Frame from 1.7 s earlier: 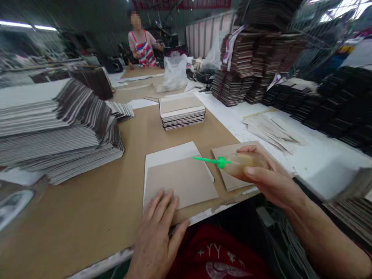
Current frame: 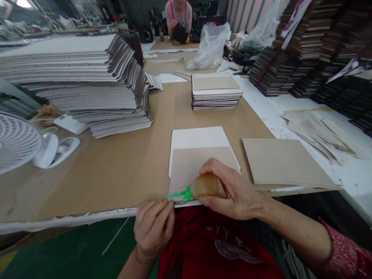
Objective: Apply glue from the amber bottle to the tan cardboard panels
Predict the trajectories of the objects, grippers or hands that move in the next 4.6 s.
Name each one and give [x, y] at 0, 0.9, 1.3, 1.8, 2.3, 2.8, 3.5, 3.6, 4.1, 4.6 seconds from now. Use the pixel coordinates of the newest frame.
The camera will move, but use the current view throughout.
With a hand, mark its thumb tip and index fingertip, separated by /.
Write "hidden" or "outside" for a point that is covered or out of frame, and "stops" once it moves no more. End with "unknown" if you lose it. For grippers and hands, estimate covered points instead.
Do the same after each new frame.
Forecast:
amber glue bottle with green nozzle: [203, 187] [200, 186] [200, 176] [201, 186] [200, 179] [198, 180] [199, 170] [198, 166] [196, 150] [197, 142]
right hand: [205, 201]/[201, 181] [199, 195]/[195, 181] [199, 186]/[195, 171] [200, 195]/[195, 182] [199, 189]/[193, 175] [197, 190]/[193, 178] [197, 178]/[195, 166] [197, 174]/[194, 163] [194, 156]/[193, 145] [194, 147]/[195, 136]

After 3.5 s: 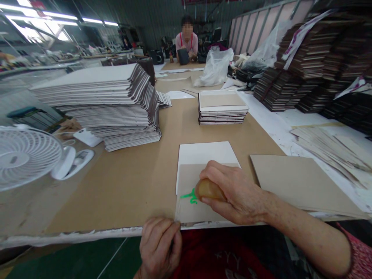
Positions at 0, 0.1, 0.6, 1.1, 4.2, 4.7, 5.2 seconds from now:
amber glue bottle with green nozzle: [208, 191] [207, 186] [205, 169] [205, 160] [207, 156] [245, 159] [278, 162]
right hand: [206, 199]/[203, 186] [206, 195]/[203, 182] [203, 175]/[201, 163] [202, 165]/[203, 153] [204, 160]/[205, 147] [240, 163]/[242, 152] [272, 166]/[276, 154]

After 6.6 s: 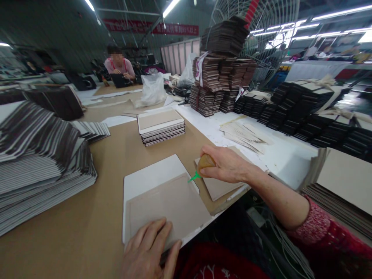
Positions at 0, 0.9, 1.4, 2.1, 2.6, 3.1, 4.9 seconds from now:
amber glue bottle with green nozzle: [206, 164] [217, 179] [231, 195] [218, 179] [207, 165] [222, 182] hidden
right hand: [203, 171]/[203, 160] [216, 187]/[213, 173] [229, 205]/[225, 188] [214, 186]/[213, 172] [203, 171]/[203, 160] [219, 189]/[216, 176] unknown

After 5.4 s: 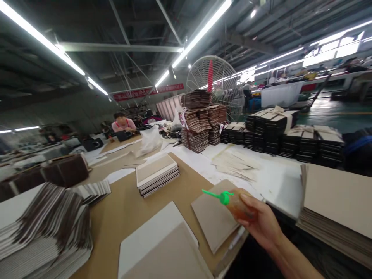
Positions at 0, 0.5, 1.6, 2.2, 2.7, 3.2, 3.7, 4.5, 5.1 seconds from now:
amber glue bottle with green nozzle: [241, 206] [256, 209] [264, 211] [262, 210] [264, 211] [268, 204] [275, 204] [284, 221] [285, 221]
tan cardboard panel: [220, 215] [220, 215] [220, 215] [220, 215] [220, 215] [225, 210] stops
right hand: [240, 194]/[232, 191] [257, 197]/[248, 194] [266, 201]/[255, 196] [265, 199]/[254, 196] [265, 199]/[253, 196] [272, 195]/[262, 193] [281, 197]/[272, 195] [287, 213]/[277, 210] [288, 212]/[277, 211]

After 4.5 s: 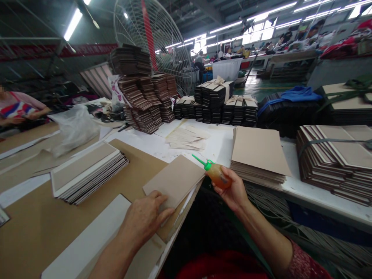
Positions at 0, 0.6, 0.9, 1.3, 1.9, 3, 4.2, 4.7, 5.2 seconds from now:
amber glue bottle with green nozzle: [219, 175] [220, 175] [217, 173] [217, 175] [215, 172] [211, 169] [216, 180] hidden hidden
tan cardboard panel: [174, 182] [174, 183] [175, 183] [174, 181] [171, 181] [173, 179] [166, 183] [158, 183] [153, 178]
left hand: [172, 206]/[168, 203] [172, 205]/[168, 203] [173, 206]/[169, 202] [178, 206]/[167, 202] [181, 203]/[168, 199] [176, 203]/[174, 201] [163, 201]/[164, 203] [147, 213]/[149, 201] [125, 211]/[136, 208]
right hand: [221, 168]/[215, 168] [221, 167]/[216, 168] [218, 165]/[211, 165] [216, 168]/[214, 165] [220, 164]/[216, 164] [212, 164]/[212, 159] [213, 174]/[211, 169] unknown

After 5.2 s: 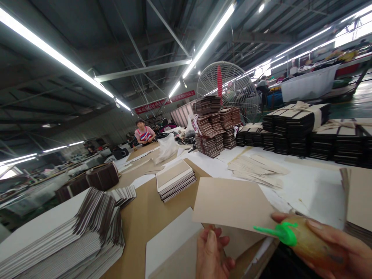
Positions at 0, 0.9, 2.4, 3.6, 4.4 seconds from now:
amber glue bottle with green nozzle: hidden [289, 226] [241, 243] [253, 202] [257, 202]
tan cardboard panel: [234, 206] [212, 210] [219, 213] [228, 224] [228, 226]
left hand: [207, 226]/[209, 229] [204, 222]/[201, 213] [221, 230]/[220, 216] [224, 235]/[212, 225] [222, 236]/[209, 229]

